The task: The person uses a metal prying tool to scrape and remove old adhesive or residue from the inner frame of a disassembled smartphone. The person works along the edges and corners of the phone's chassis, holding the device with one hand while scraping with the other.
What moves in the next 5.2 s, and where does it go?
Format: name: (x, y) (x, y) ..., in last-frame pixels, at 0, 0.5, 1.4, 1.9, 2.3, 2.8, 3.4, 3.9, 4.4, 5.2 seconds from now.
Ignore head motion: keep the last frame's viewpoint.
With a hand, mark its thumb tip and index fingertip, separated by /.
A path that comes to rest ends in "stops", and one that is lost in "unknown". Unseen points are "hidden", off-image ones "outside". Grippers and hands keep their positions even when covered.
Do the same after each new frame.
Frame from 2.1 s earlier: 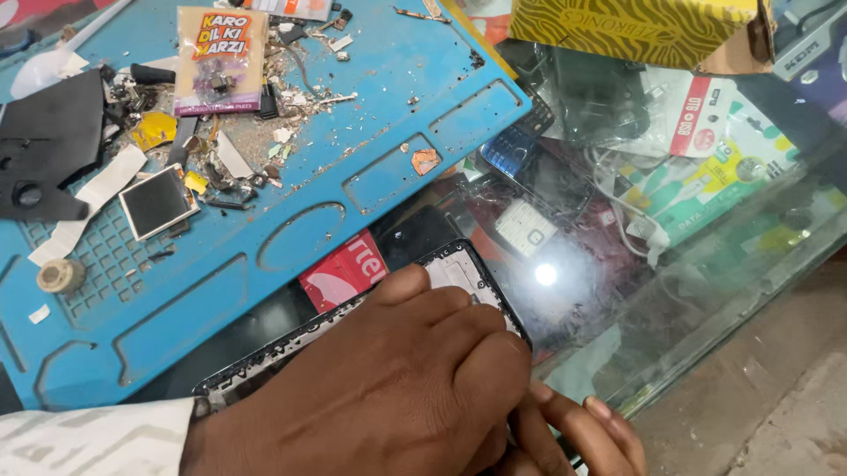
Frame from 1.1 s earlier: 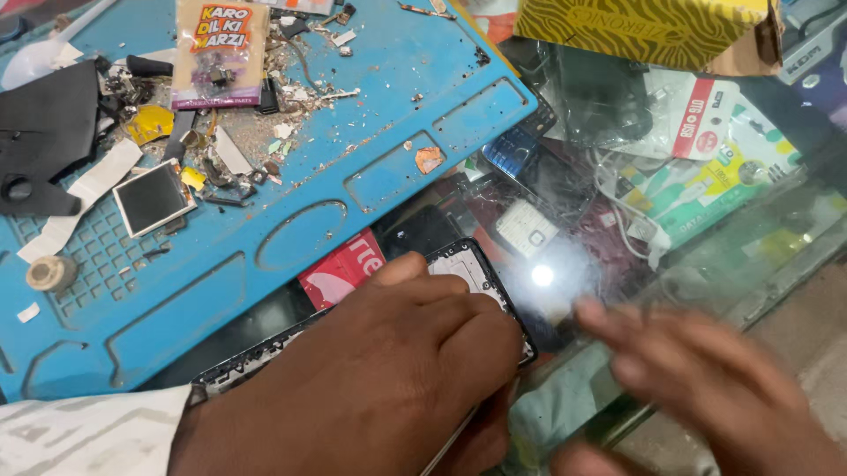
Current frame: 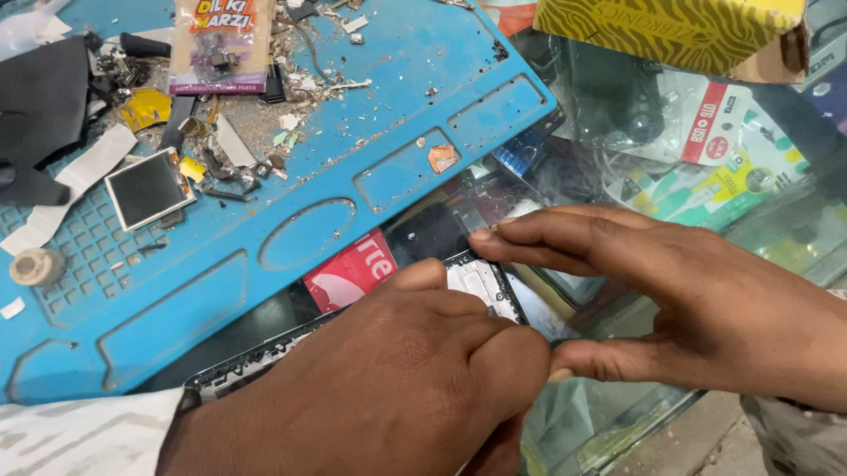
left hand: (501, 461)/(482, 418) (498, 438)/(482, 410) (504, 435)/(490, 402) (499, 442)/(474, 413) (497, 432)/(494, 394) (514, 439)/(484, 417) (511, 452)/(470, 421) (502, 434)/(481, 407) (511, 422)/(491, 395) (514, 427)/(492, 398)
right hand: (562, 373)/(506, 220) (557, 376)/(498, 225) (569, 370)/(503, 220) (571, 371)/(507, 227) (568, 362)/(505, 211) (570, 380)/(484, 231) (569, 388)/(502, 217) (566, 382)/(492, 234) stops

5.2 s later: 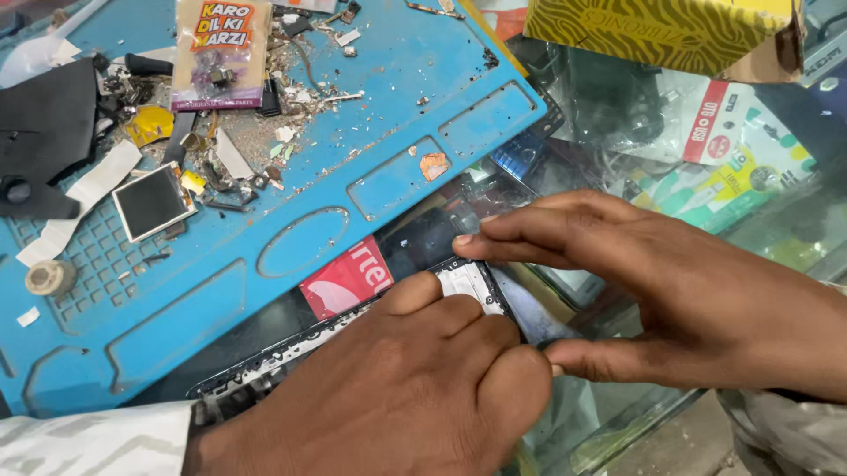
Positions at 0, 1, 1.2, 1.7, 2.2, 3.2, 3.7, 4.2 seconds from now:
metal tweezers: hidden hidden hidden hidden hidden (433, 459) (256, 403) (259, 393)
left hand: (502, 424)/(480, 395) (496, 422)/(479, 398) (503, 427)/(477, 402) (493, 421)/(479, 387) (509, 421)/(491, 385) (492, 434)/(474, 409) (419, 467)/(416, 437) outside/(397, 447)
right hand: (557, 375)/(482, 234) (552, 368)/(487, 220) (556, 375)/(490, 226) (552, 367)/(487, 218) (558, 368)/(489, 224) (556, 382)/(489, 268) (585, 385)/(526, 369) (568, 420)/(553, 392)

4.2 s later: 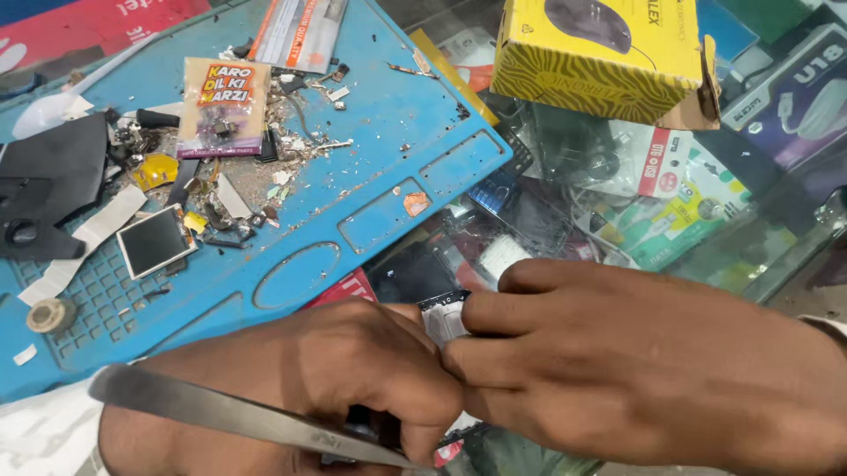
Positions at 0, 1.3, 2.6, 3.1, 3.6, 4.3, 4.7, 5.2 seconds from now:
disassembled smartphone frame: (360, 416) (335, 407) (355, 409) (346, 420) (386, 418) (385, 408) (388, 460) (367, 430)
metal tweezers: (258, 419) (274, 396) (290, 460) hidden hidden hidden outside outside
left hand: outside/(386, 467) (389, 465)/(385, 453) outside/(423, 466) outside outside outside outside outside/(448, 473)
right hand: (543, 435)/(528, 410) (617, 374)/(606, 370) (525, 429)/(520, 377) (515, 424)/(523, 388) (515, 458)/(563, 413) (532, 433)/(499, 281) (555, 423)/(487, 276) (543, 414)/(471, 277)

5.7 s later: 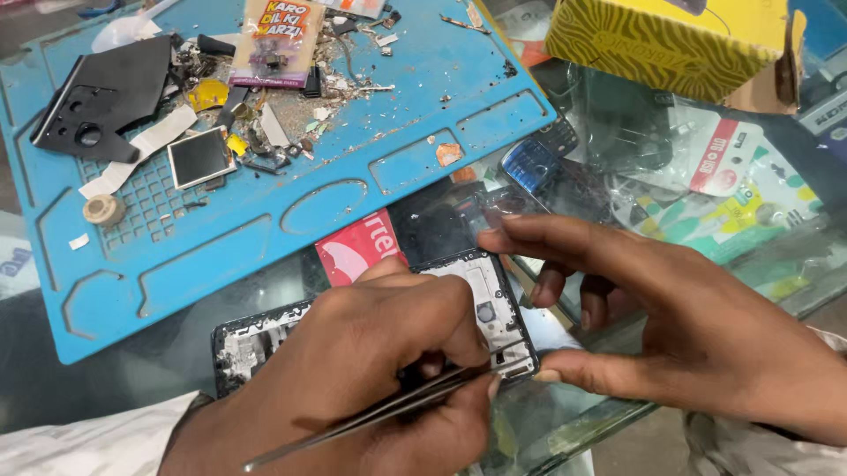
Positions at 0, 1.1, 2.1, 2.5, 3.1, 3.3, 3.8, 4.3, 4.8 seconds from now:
metal tweezers: (381, 413) (410, 421) (405, 416) (430, 436) (413, 423) (406, 418) (421, 426) (426, 441) (421, 423)
left hand: (479, 395)/(454, 375) (474, 407)/(465, 384) (478, 398)/(462, 368) (469, 407)/(460, 374) (481, 382)/(470, 335) (488, 401)/(465, 362) (472, 408)/(477, 367) (493, 444)/(490, 393) (479, 415)/(473, 369)

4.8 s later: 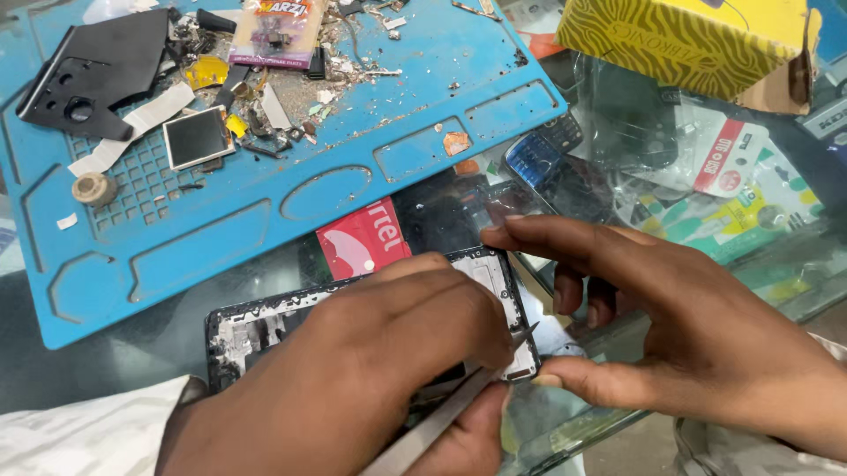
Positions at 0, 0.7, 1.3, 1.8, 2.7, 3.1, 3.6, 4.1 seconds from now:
metal tweezers: (430, 426) (417, 438) (389, 431) (402, 429) (418, 435) hidden hidden hidden
left hand: (491, 418)/(485, 370) (480, 424)/(489, 397) (465, 414)/(474, 385) (483, 414)/(476, 398) (497, 413)/(490, 385) (471, 446)/(472, 405) (482, 437)/(478, 397) (472, 451)/(470, 413)

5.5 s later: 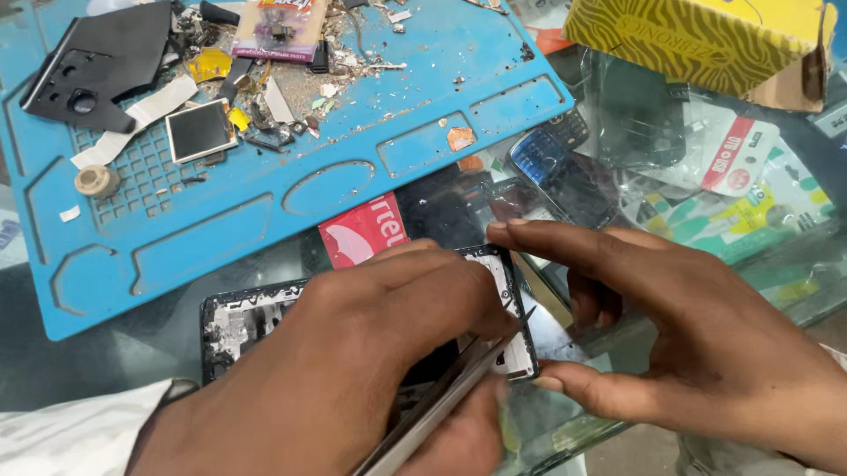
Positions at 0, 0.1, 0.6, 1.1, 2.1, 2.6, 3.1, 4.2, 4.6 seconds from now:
metal tweezers: (426, 415) (417, 418) (406, 416) (415, 422) (405, 423) (420, 422) (413, 421) (410, 410) (408, 407)
left hand: (460, 399)/(480, 343) (482, 394)/(483, 353) (487, 414)/(474, 386) (489, 416)/(467, 392) (486, 421)/(462, 386) (483, 409)/(465, 383) (470, 419)/(466, 387) (485, 422)/(460, 401) (486, 416)/(462, 397)
right hand: (555, 381)/(516, 224) (556, 380)/(516, 225) (562, 376)/(515, 225) (553, 371)/(515, 221) (548, 368)/(511, 220) (550, 366)/(508, 221) (551, 364)/(513, 221) (551, 395)/(540, 352) (551, 388)/(553, 355)

